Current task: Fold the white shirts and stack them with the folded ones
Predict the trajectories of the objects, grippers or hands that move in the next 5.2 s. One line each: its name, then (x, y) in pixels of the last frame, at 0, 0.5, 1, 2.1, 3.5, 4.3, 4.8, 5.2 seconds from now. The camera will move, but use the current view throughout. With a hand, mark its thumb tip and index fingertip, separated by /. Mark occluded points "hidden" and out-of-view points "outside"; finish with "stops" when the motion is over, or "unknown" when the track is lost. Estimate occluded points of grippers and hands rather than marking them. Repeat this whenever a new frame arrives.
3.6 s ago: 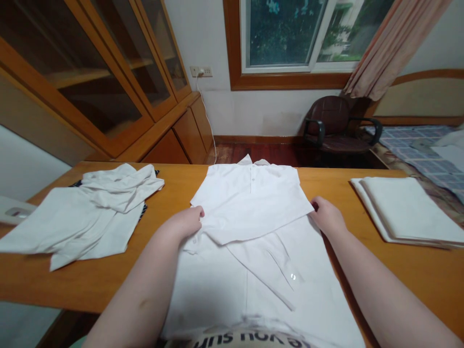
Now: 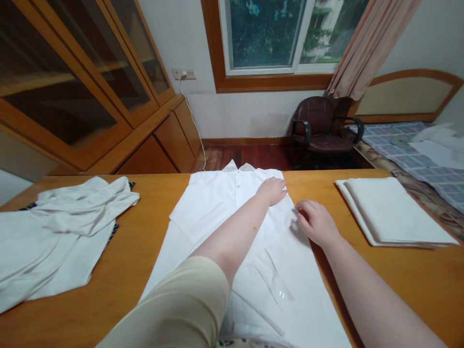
left hand: (287, 191)/(287, 183) (290, 195)/(288, 181) (290, 198)/(292, 186) (219, 226)/(222, 205) (203, 211)/(198, 198) (204, 212)/(200, 197) (203, 211)/(199, 197) (204, 207)/(199, 196)
right hand: (298, 213)/(296, 212) (282, 223)/(287, 204) (278, 232)/(290, 210) (271, 228)/(273, 208) (284, 277)/(288, 275) (267, 243)/(264, 230) (268, 186)/(278, 176) (268, 186)/(277, 176)

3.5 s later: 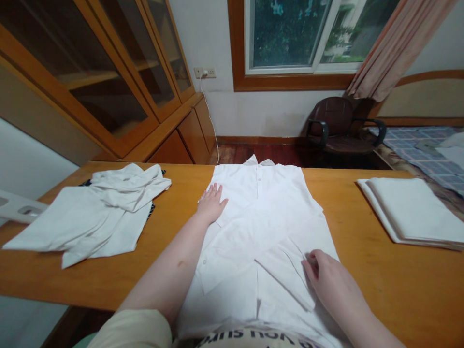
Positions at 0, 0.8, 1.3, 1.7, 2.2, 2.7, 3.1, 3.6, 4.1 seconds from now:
left hand: (226, 199)/(221, 187) (228, 199)/(224, 187) (227, 199)/(222, 187) (227, 196)/(222, 186) (217, 174)/(212, 170) (219, 174)/(213, 161) (216, 171)/(211, 164) (217, 174)/(215, 164) (213, 172)/(213, 163)
right hand: (306, 261)/(308, 260) (290, 229)/(286, 218) (288, 181)/(297, 172) (287, 180)/(296, 172) (301, 173)/(304, 169) (294, 179)/(300, 166) (308, 167)/(302, 171) (298, 177)/(293, 175) (300, 179)/(296, 173)

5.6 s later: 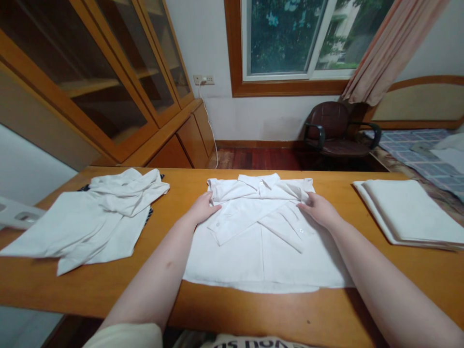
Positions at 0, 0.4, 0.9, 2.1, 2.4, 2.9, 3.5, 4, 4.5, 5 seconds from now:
left hand: (221, 207)/(219, 196) (220, 198)/(219, 192) (213, 203)/(216, 204) (222, 213)/(230, 208) (234, 216)/(240, 210) (236, 212)/(242, 205) (242, 236)/(252, 211) (246, 228)/(255, 208) (241, 209)/(245, 207) (239, 215)/(243, 206)
right hand: (300, 205)/(303, 197) (302, 199)/(302, 195) (310, 204)/(310, 206) (308, 201)/(305, 198) (295, 209)/(291, 206) (293, 209)/(287, 205) (286, 229)/(276, 215) (294, 214)/(285, 211) (296, 215)/(288, 210) (285, 223)/(283, 225)

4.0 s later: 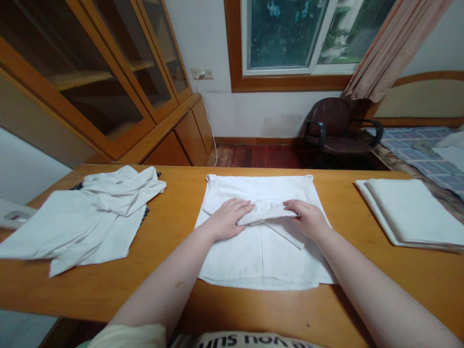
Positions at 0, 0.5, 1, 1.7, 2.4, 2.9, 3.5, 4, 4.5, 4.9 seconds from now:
left hand: (244, 228)/(254, 208) (239, 209)/(243, 207) (237, 215)/(242, 206) (217, 188)/(213, 193) (216, 177)/(215, 180) (212, 179)/(206, 167) (212, 183)/(212, 171) (213, 182)/(207, 175) (207, 185)/(211, 184) (242, 196)/(245, 184)
right hand: (294, 215)/(284, 211) (296, 215)/(288, 210) (284, 224)/(282, 225) (306, 191)/(310, 195) (304, 182)/(304, 186) (307, 179)/(308, 176) (308, 180)/(304, 176) (304, 182)/(305, 175) (305, 183)/(303, 183) (288, 190)/(287, 189)

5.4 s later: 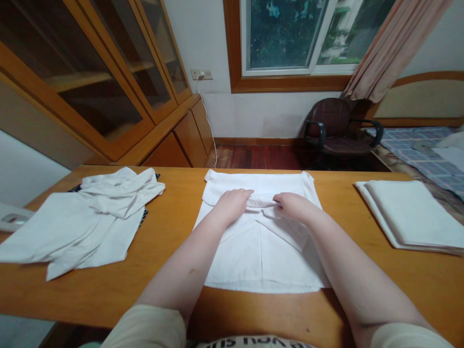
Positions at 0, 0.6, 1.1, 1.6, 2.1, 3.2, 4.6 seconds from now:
left hand: (245, 200)/(254, 192) (250, 198)/(253, 195) (247, 203)/(253, 202) (231, 191)/(226, 185) (211, 186)/(209, 180) (235, 188)/(228, 177) (224, 177)/(217, 170)
right hand: (282, 209)/(275, 208) (276, 209)/(276, 205) (278, 205)/(274, 205) (283, 192)/(285, 188) (305, 185)/(309, 187) (282, 192)/(288, 180) (286, 181)/(295, 171)

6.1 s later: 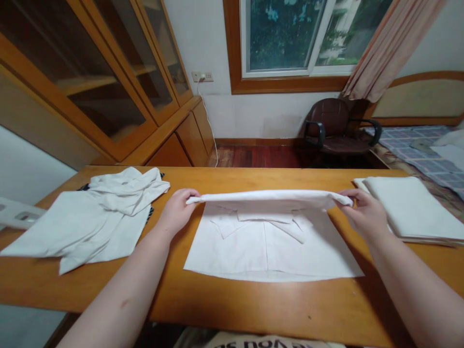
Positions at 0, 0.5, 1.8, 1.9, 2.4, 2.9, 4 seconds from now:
white button-up shirt: (267, 230) (270, 243) (271, 245) (270, 245) (271, 246) (270, 249) (263, 201)
left hand: (194, 202)/(199, 199) (186, 257)/(195, 253) (194, 260)/(190, 252) (194, 259)/(190, 252) (197, 259)/(191, 247) (196, 257)/(196, 237) (244, 198)/(239, 183)

